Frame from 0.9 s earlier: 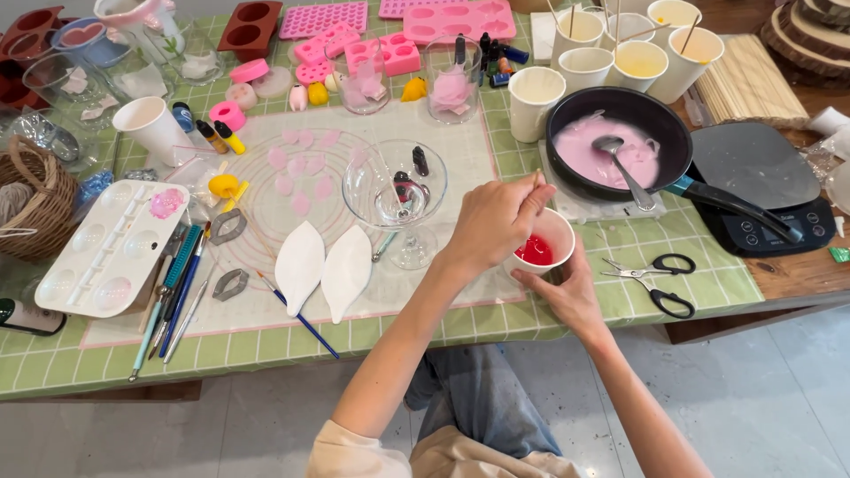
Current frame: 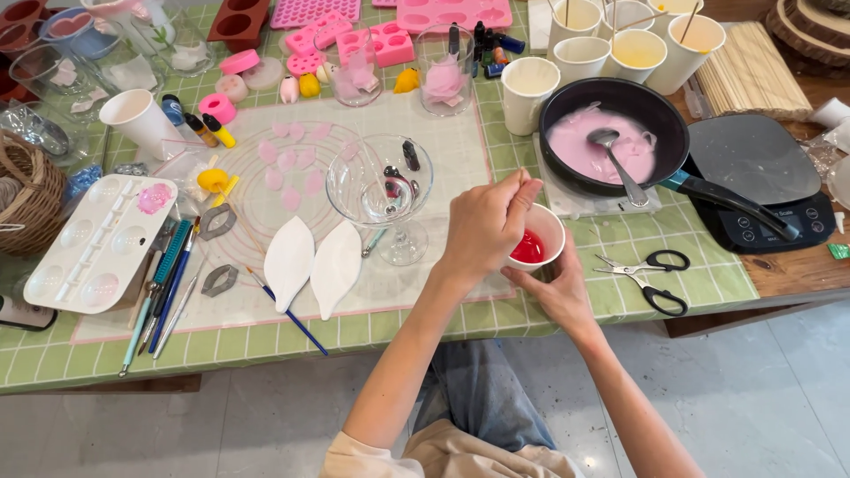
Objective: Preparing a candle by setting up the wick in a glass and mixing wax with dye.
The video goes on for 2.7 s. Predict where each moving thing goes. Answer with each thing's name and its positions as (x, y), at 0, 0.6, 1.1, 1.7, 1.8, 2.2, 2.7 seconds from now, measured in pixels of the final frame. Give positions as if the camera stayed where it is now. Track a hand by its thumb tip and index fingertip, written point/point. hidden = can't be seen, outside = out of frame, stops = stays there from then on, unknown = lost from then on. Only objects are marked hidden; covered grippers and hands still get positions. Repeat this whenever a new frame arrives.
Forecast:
wooden stirring stick: (526, 212) (532, 218) (514, 204) (523, 217) (517, 210) (502, 214) (482, 234)
white paper cup of red wax: (535, 240) (535, 243) (533, 240) (533, 243) (533, 241) (524, 236) (518, 234)
left hand: (538, 185)/(532, 193) (543, 195)/(538, 207) (531, 179)/(525, 195) (536, 189)/(527, 207) (531, 187)/(525, 194) (508, 206)/(507, 204) (478, 249)/(474, 216)
right hand: (505, 272)/(535, 219) (506, 273)/(537, 219) (507, 272)/(537, 220) (506, 271)/(538, 218) (506, 270)/(538, 217) (502, 269)/(533, 213) (505, 153)/(494, 117)

